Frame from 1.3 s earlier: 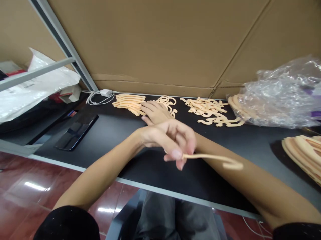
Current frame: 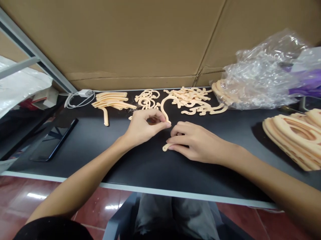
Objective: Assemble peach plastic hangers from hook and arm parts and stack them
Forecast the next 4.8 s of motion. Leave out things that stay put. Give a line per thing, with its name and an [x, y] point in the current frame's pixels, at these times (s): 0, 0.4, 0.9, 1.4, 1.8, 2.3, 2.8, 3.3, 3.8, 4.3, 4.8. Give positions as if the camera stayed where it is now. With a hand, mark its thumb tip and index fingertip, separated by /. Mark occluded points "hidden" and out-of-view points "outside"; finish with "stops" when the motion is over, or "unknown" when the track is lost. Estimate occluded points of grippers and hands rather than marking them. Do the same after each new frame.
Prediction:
peach hanger hook with arm: [165, 117] [169, 122] [170, 127] [172, 127] [173, 128] [174, 135] [173, 134] [176, 131] [173, 127] [171, 129] [172, 130]
peach hanger arm: [170, 145] [181, 130] [183, 133] [185, 133] [187, 136] [183, 139] hidden hidden hidden hidden hidden
left hand: [172, 124]/[165, 125] [175, 128]/[162, 119] [177, 134]/[172, 130] [175, 134]/[175, 133] [176, 136]/[177, 135] [177, 140]/[181, 140] [176, 136]/[180, 137] [177, 136]/[181, 136] [176, 133]/[179, 133] [176, 135]/[176, 133] [176, 133]/[177, 136]
right hand: [170, 147]/[166, 149] [181, 130]/[177, 135] [183, 132]/[182, 139] [189, 133]/[199, 141] [189, 135]/[202, 142] [189, 136]/[195, 145] [194, 133]/[192, 139] [191, 131]/[189, 135] stops

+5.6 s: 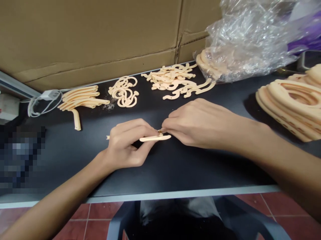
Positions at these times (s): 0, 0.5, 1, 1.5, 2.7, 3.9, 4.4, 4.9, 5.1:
peach hanger hook with arm: [154, 137] [150, 128] [151, 128] [152, 133] [156, 134] [147, 109] [144, 106] stops
left hand: [157, 137]/[161, 140] [155, 133]/[157, 133] [155, 132]/[153, 135] [156, 135]/[156, 139] [158, 135]/[156, 139] [149, 120]/[146, 124] [143, 117]/[141, 123] stops
right hand: [171, 125]/[173, 131] [174, 124]/[177, 130] [174, 125]/[178, 131] [176, 127]/[179, 135] [175, 127]/[176, 133] [160, 111]/[163, 120] [175, 96]/[169, 95] [171, 98]/[170, 98] [170, 95]/[169, 95]

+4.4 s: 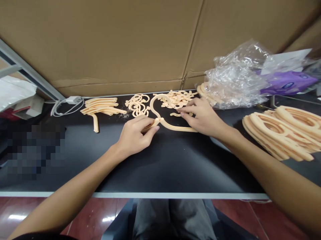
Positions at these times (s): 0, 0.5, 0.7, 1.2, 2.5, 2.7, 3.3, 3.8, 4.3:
peach hanger hook with arm: [158, 118] [158, 118] [157, 117] [155, 117] [150, 112] [150, 112] [146, 108] [144, 108] [130, 126]
peach hanger arm: [179, 129] [178, 129] [177, 129] [176, 127] [171, 120] [171, 120] [169, 114] [168, 113] [165, 131]
peach notched hanger end piece: [181, 113] [180, 112] [182, 108] [188, 109] [191, 112] [191, 108] [191, 111] [191, 111] [169, 120]
left hand: [156, 127]/[153, 131] [155, 126]/[152, 131] [155, 126]/[151, 131] [154, 125]/[149, 131] [151, 121]/[147, 127] [150, 120]/[146, 126] [148, 117]/[144, 123] [148, 117]/[140, 110] [165, 136]/[167, 130]
right hand: [181, 114]/[176, 112] [178, 115]/[177, 115] [178, 112]/[177, 112] [183, 109]/[181, 110] [177, 121]/[181, 118] [180, 111]/[183, 117] [184, 107]/[189, 114] [182, 104]/[189, 113] [166, 122]/[170, 131]

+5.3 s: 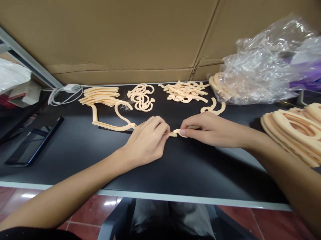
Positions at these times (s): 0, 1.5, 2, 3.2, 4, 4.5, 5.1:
peach hanger hook with arm: [131, 125] [132, 124] [132, 125] [131, 128] [133, 134] [131, 137] [105, 120]
peach hanger arm: [171, 134] [171, 137] [172, 137] [171, 134] [164, 135] [152, 140] [144, 129]
left hand: [165, 134]/[167, 136] [169, 136]/[167, 141] [168, 136]/[167, 141] [169, 134]/[169, 135] [161, 125]/[160, 123] [113, 150]/[112, 142] [33, 161]/[86, 157]
right hand: [181, 132]/[188, 139] [182, 134]/[192, 143] [184, 134]/[190, 143] [180, 132]/[179, 136] [175, 138]/[171, 133] [174, 136]/[171, 137] [177, 128]/[168, 124]

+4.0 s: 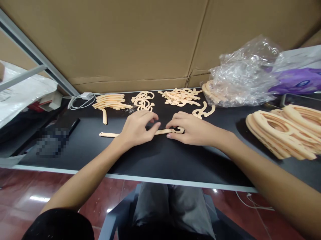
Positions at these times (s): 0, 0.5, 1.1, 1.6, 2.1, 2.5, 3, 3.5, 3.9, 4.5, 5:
peach hanger hook with arm: [135, 131] [133, 133] [115, 116] [121, 143] [113, 169] [152, 129] [151, 126] [150, 127] [146, 125] [141, 123] [138, 123]
peach hanger arm: [160, 132] [151, 136] [142, 124] [148, 137] [131, 143] [119, 147] [121, 136] [126, 135] [124, 135] [121, 136] [119, 128]
peach notched hanger end piece: [178, 130] [174, 131] hidden hidden hidden [98, 154] [102, 138] [100, 139] [95, 140] [90, 141] [92, 123]
peach notched hanger end piece: [200, 110] [200, 110] [200, 110] [200, 110] [200, 110] [199, 111] [197, 111] [188, 118] [183, 120] [182, 122] [185, 124]
left hand: [157, 123]/[157, 122] [119, 143]/[118, 138] [73, 138]/[101, 141] [126, 140]/[135, 147] [126, 150]/[111, 174] [162, 123]/[149, 130] [157, 117]/[154, 121] [173, 133]/[174, 132] [167, 132]/[171, 132] [165, 130]/[167, 132] [162, 130]/[163, 132]
right hand: [169, 134]/[167, 131] [169, 132]/[167, 134] [168, 123]/[162, 122] [162, 131]/[158, 128] [164, 127]/[159, 121] [184, 106]/[178, 106] [201, 106]/[192, 107] [184, 118]/[180, 116] [182, 119]/[179, 120] [179, 120]/[178, 124] [176, 128]/[176, 129]

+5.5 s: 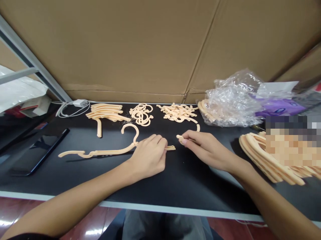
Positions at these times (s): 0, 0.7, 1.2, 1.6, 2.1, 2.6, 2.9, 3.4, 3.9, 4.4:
peach hanger hook with arm: [135, 143] [137, 143] [138, 142] [139, 141] [139, 140] [139, 140] [139, 141] [139, 140] [140, 140] [143, 138]
peach hanger arm: [113, 152] [115, 148] [118, 146] [118, 146] [118, 147] [118, 149] [119, 149] [119, 144] [119, 145] [124, 145]
peach notched hanger end piece: [76, 154] [82, 144] [88, 141] [88, 143] [89, 144] [88, 148] [89, 148] [93, 138] [91, 139] [89, 144]
peach notched hanger end piece: [183, 139] [184, 149] [184, 151] [184, 152] [183, 153] [179, 152] [179, 152] [179, 153] [185, 151] [193, 148]
left hand: [163, 149]/[163, 151] [165, 149]/[165, 152] [167, 150]/[167, 155] [168, 150]/[167, 155] [168, 151]/[166, 155] [167, 151]/[166, 155] [168, 151]/[166, 155] [168, 150]/[167, 155] [170, 149]/[171, 150] [115, 154]/[114, 142]
right hand: [182, 140]/[181, 146] [181, 147]/[192, 154] [181, 148]/[191, 156] [182, 149]/[189, 157] [183, 150]/[191, 158] [184, 151]/[187, 158] [183, 151]/[186, 157] [183, 152]/[186, 157] [182, 150]/[179, 151] [183, 147]/[182, 149]

